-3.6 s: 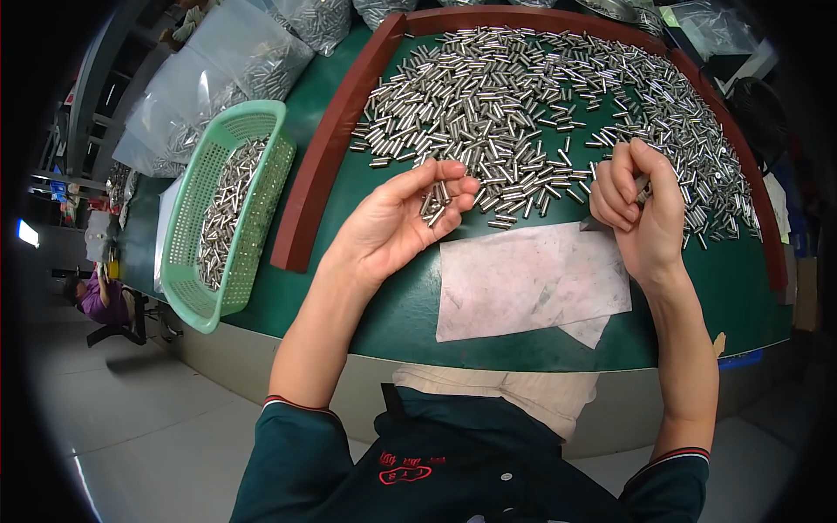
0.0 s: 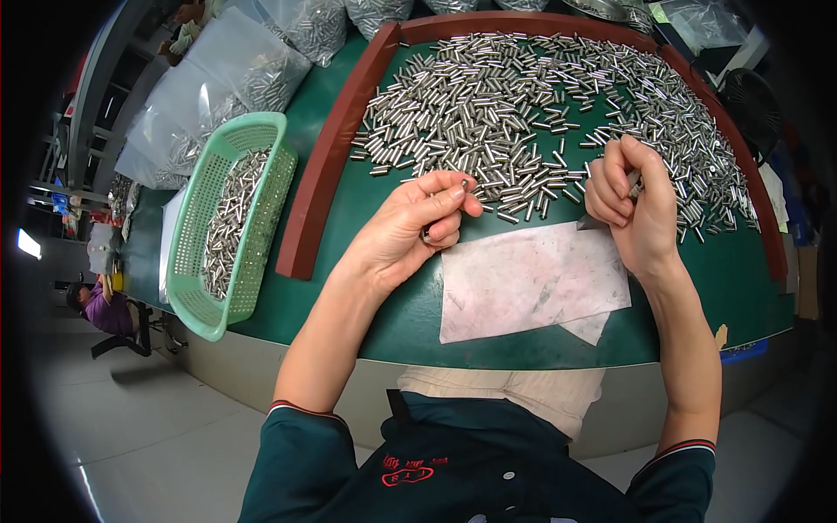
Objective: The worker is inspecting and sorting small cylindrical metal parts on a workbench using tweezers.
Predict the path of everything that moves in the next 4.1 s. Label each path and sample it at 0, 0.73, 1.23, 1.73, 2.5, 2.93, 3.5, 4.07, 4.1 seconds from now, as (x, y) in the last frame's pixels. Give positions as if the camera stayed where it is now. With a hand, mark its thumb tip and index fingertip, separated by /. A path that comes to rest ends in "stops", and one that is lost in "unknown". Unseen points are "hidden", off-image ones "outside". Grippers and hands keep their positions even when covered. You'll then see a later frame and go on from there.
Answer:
metal deburring knife: hidden (563, 240) (550, 254) (550, 253) (549, 253) (578, 228) (571, 226) (550, 257) (550, 258)
small metal cylinder: (464, 187) (508, 256) (512, 258) (511, 259) (515, 256) (482, 205) hidden hidden hidden
small metal cylinder: hidden hidden hidden hidden hidden hidden (454, 207) (515, 255) (515, 255)
left hand: (457, 188)/(470, 185) (502, 265)/(496, 257) (501, 262)/(492, 262) (501, 264)/(492, 262) (506, 257)/(497, 257) (472, 194)/(486, 204) (449, 211)/(438, 205) (504, 260)/(495, 257) (504, 261)/(495, 258)

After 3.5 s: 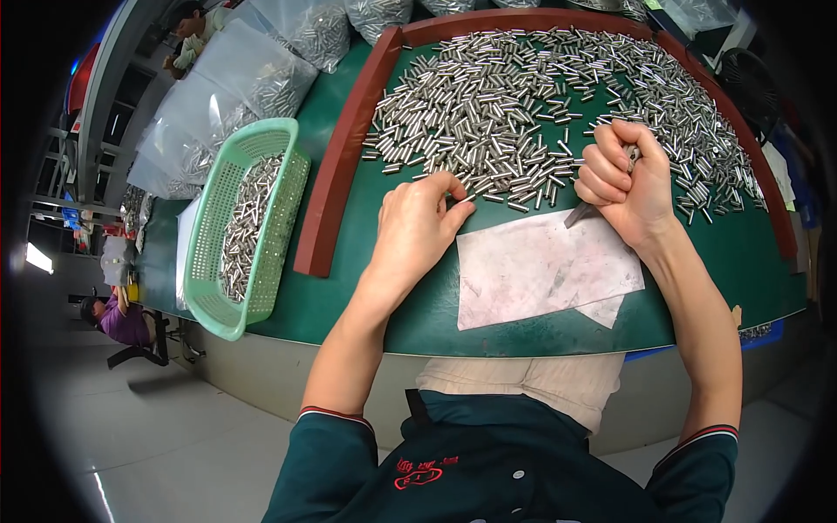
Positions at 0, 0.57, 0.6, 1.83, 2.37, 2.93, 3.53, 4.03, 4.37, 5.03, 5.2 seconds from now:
metal deburring knife: (581, 212) (561, 239) (562, 240) (555, 238) (590, 209) (586, 210) (589, 210) (564, 246) stops
small metal cylinder: (467, 200) (529, 243) (529, 244) (529, 246) (501, 208) hidden hidden hidden hidden hidden hidden
small metal cylinder: hidden hidden hidden hidden hidden hidden (500, 200) (529, 249) stops
left hand: (462, 204)/(451, 198) (519, 249)/(510, 246) (518, 250)/(510, 247) (519, 251)/(512, 249) (491, 199)/(504, 204) (439, 162)/(443, 189) (492, 213)/(488, 209) (513, 260)/(506, 251) (511, 254)/(504, 253) unknown
right hand: (610, 122)/(630, 167) (605, 166)/(608, 225) (605, 166)/(607, 225) (586, 171)/(591, 228) (639, 140)/(640, 187) (626, 134)/(633, 181) (627, 134)/(633, 177) (604, 167)/(608, 226) (600, 164)/(604, 221) unknown

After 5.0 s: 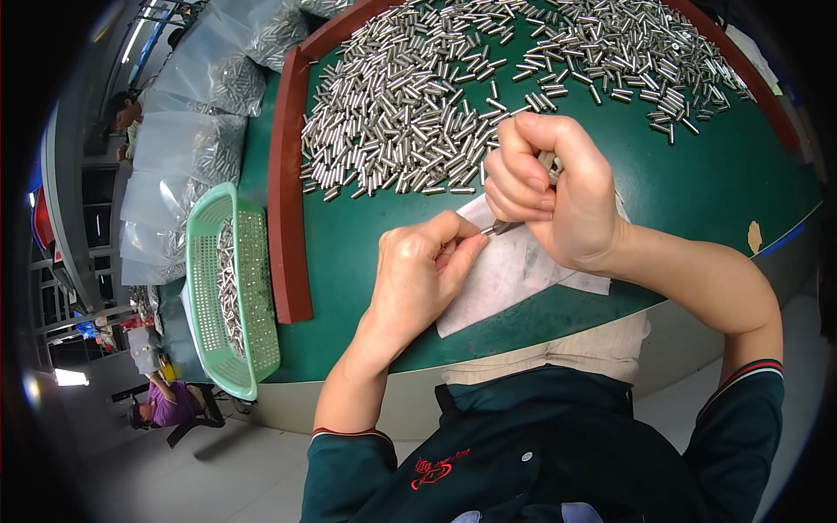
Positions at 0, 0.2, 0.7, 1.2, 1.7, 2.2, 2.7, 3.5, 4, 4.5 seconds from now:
metal deburring knife: (502, 227) (501, 228) (497, 229) (515, 194) (529, 167) stops
small metal cylinder: (486, 231) (486, 232) (485, 230) (434, 198) hidden hidden hidden hidden hidden hidden

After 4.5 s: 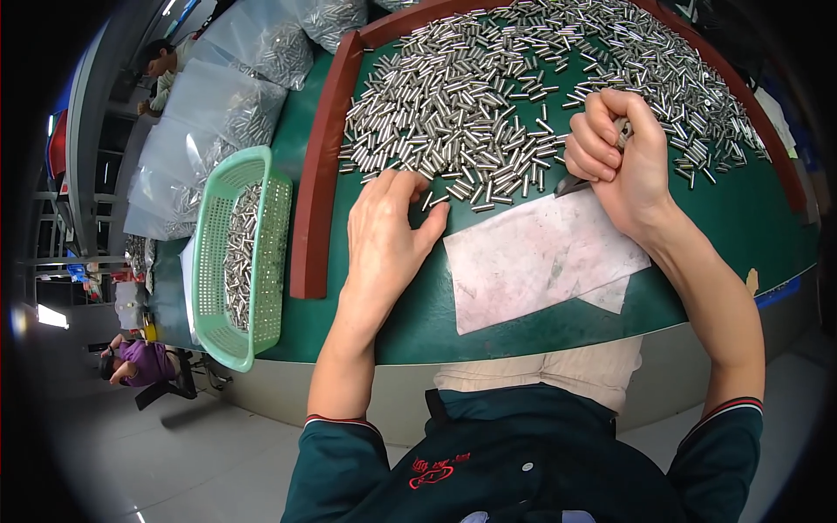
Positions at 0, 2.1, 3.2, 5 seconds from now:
metal deburring knife: (570, 184) hidden (570, 184) (543, 239)
small metal cylinder: hidden (472, 203) (471, 219) (504, 245)
left hand: (432, 207)/(423, 195) (466, 210)/(476, 198) (466, 219)/(478, 243) (489, 251)/(485, 251)

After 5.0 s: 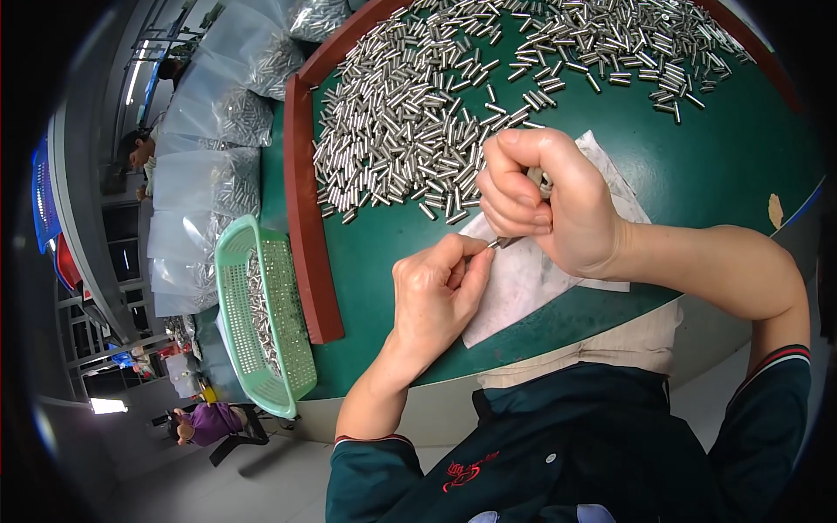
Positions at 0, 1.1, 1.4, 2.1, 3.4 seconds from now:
metal deburring knife: (509, 241) (519, 164) (521, 146) (523, 177) (526, 159)
small metal cylinder: (492, 245) (456, 227) (445, 222) (437, 237) hidden
left hand: (478, 255)/(473, 256) (479, 247)/(478, 243) (440, 227)/(444, 227) (469, 240)/(465, 222) (420, 221)/(413, 212)
right hand: (501, 136)/(538, 194) (446, 162)/(491, 209) (498, 21)/(552, 71) (498, 71)/(542, 121) (513, 51)/(548, 91)

